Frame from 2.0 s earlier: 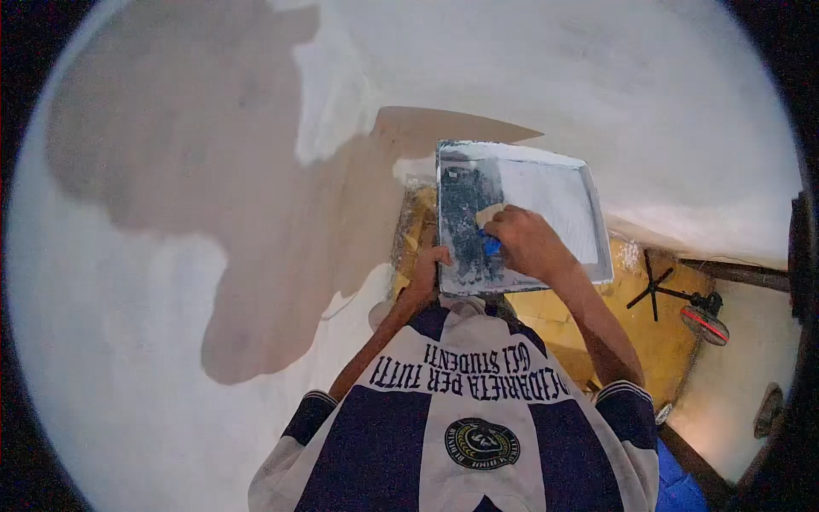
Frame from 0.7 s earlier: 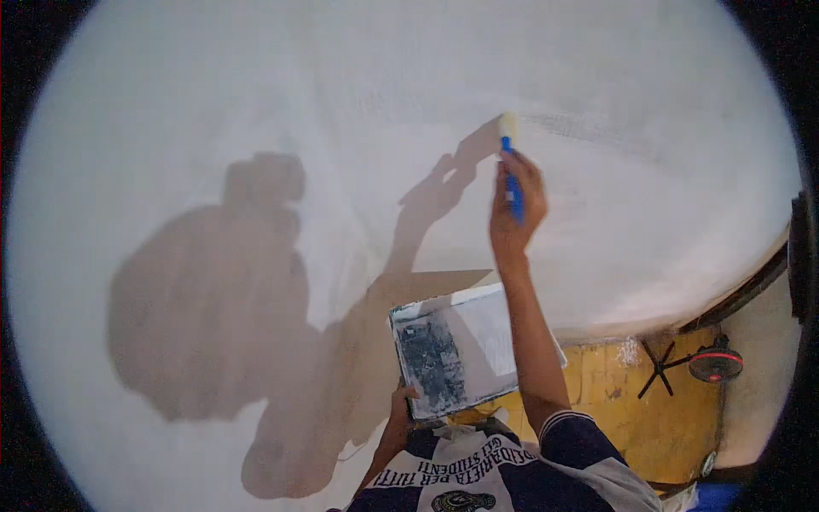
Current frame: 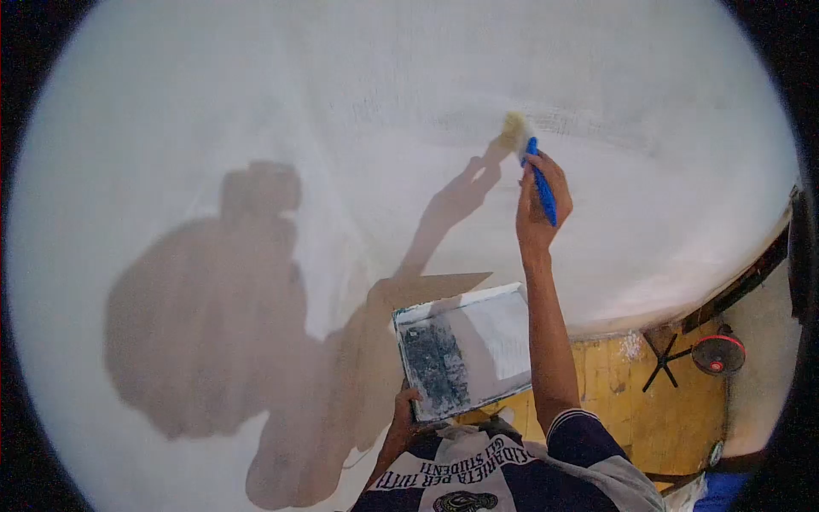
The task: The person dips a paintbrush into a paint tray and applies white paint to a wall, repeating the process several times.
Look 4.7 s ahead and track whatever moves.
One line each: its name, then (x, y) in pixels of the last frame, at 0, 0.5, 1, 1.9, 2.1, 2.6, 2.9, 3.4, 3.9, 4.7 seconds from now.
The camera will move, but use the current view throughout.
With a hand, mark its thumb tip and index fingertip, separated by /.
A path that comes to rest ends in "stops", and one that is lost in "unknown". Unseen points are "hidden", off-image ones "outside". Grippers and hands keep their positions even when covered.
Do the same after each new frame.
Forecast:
blue-handled paintbrush: (534, 160) (500, 156) (537, 147) (563, 143) (564, 144) (468, 159) (586, 178) (483, 170) (489, 159) (502, 172)
right hand: (530, 170)/(530, 157) (498, 170)/(494, 158) (532, 154)/(533, 142) (558, 153)/(560, 142) (556, 151)/(559, 137) (468, 174)/(468, 160) (583, 185)/(586, 176) (481, 187)/(476, 174) (481, 174)/(478, 162) (497, 181)/(497, 167)

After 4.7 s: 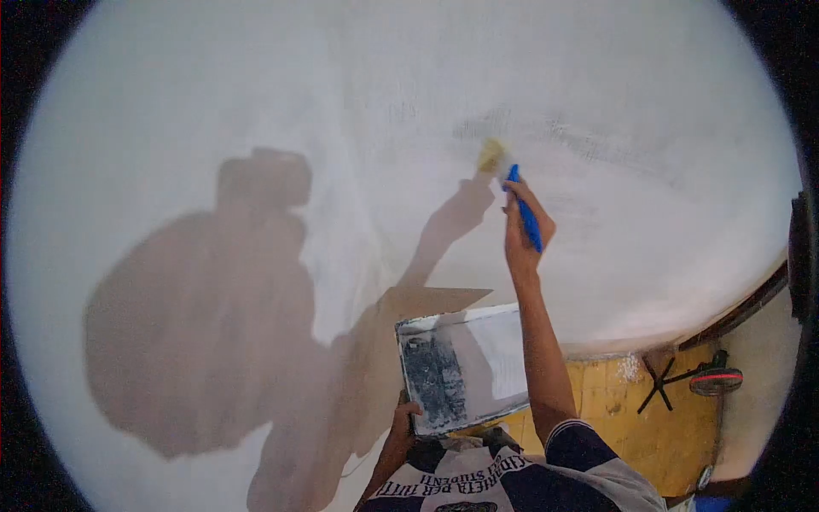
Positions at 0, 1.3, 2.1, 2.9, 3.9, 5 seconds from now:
blue-handled paintbrush: (516, 188) (490, 175) (390, 148) (589, 184) (634, 217) (538, 203)
right hand: (510, 197)/(511, 182) (488, 185)/(488, 172) (393, 167)/(384, 153) (582, 193)/(587, 180) (626, 217)/(630, 208) (530, 213)/(530, 202)

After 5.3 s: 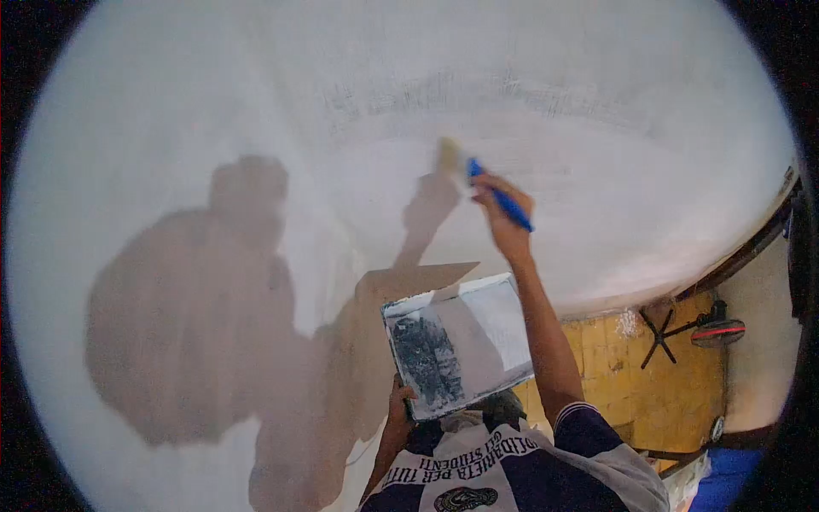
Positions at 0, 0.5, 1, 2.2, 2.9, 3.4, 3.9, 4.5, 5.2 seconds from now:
blue-handled paintbrush: (482, 179) (494, 249) (427, 329) (434, 333) (421, 337) (432, 374) (415, 321) (410, 318) (419, 357)
right hand: (479, 191)/(474, 181) (493, 256)/(489, 243) (443, 340)/(424, 326) (434, 329)/(435, 330) (437, 347)/(423, 335) (439, 381)/(432, 378) (419, 325)/(414, 322) (415, 325)/(411, 321) (418, 362)/(414, 359)

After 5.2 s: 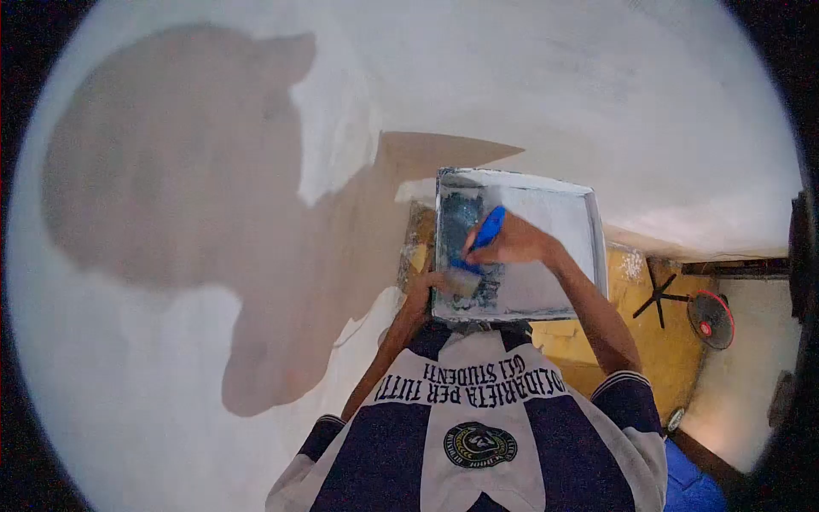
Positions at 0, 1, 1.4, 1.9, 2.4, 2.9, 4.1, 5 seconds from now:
blue-handled paintbrush: (473, 252) (466, 202) (474, 284) (480, 217) (627, 170) (508, 256) (668, 164) (626, 104)
left hand: (438, 275)/(438, 252) (436, 264)/(430, 241) (439, 286)/(450, 277) (433, 275)/(441, 261) (428, 275)/(432, 258) (437, 278)/(443, 258) (440, 272)/(450, 281) (448, 284)/(453, 274)
right hand: (473, 259)/(467, 254) (475, 211)/(467, 200) (478, 299)/(469, 291) (481, 227)/(474, 213) (630, 167)/(623, 151) (507, 256)/(502, 246) (672, 167)/(677, 150) (624, 108)/(635, 93)

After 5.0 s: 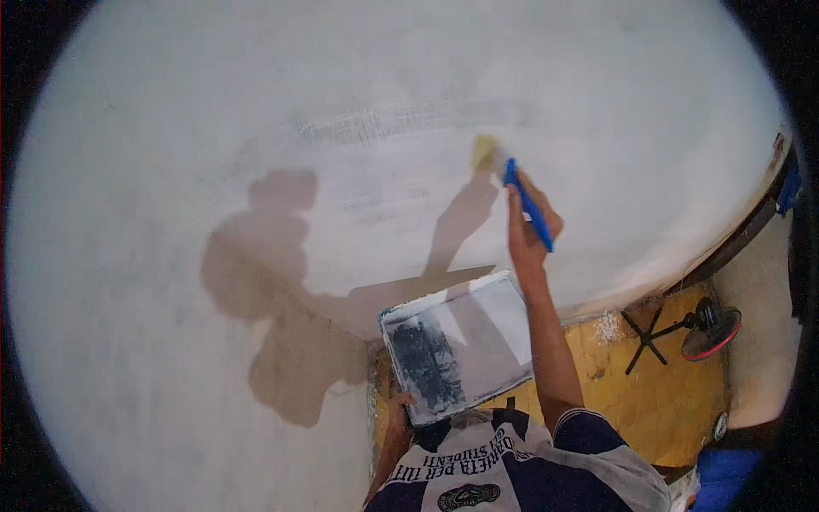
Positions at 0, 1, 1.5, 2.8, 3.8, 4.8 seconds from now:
blue-handled paintbrush: (514, 184) (544, 173) (518, 166) (377, 168) (431, 179) (475, 181)
left hand: (412, 399)/(416, 390) (412, 402)/(419, 390) (407, 395)/(411, 392) (408, 394)/(408, 386) (408, 398)/(398, 386) (409, 395)/(410, 387)
right hand: (514, 188)/(520, 171) (542, 175)/(547, 164) (510, 176)/(514, 165) (380, 180)/(374, 168) (431, 191)/(426, 180) (474, 189)/(473, 178)

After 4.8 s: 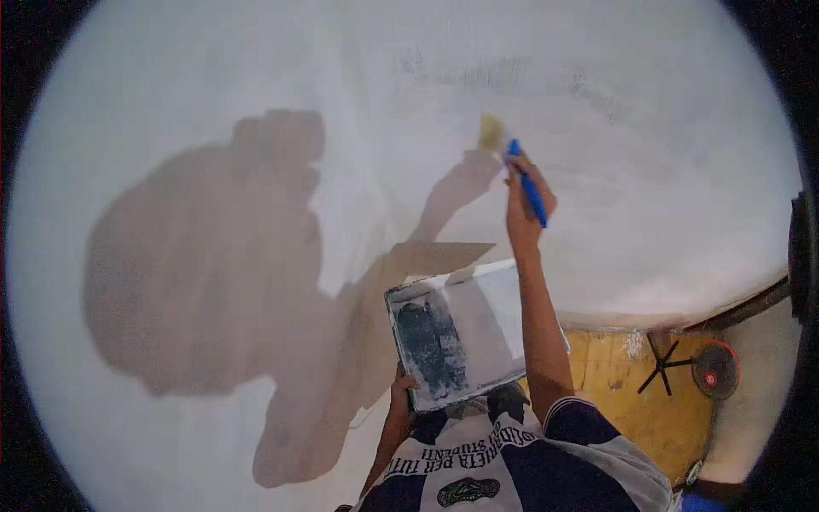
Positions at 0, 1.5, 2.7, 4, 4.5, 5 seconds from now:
blue-handled paintbrush: (516, 163) (462, 152) (608, 199) (518, 312) (460, 322) (442, 311)
rectangular paint tray: (471, 334) (474, 336) (472, 338) (471, 342) (468, 342) (485, 348)
left hand: (411, 376)/(414, 367) (410, 371)/(413, 361) (411, 373)/(404, 355) (413, 365)/(417, 354) (409, 362)/(421, 352) (425, 363)/(424, 345)
right hand: (513, 172)/(514, 160) (458, 162)/(455, 151) (600, 199)/(601, 190) (513, 314)/(517, 302) (457, 326)/(462, 318) (442, 315)/(444, 305)

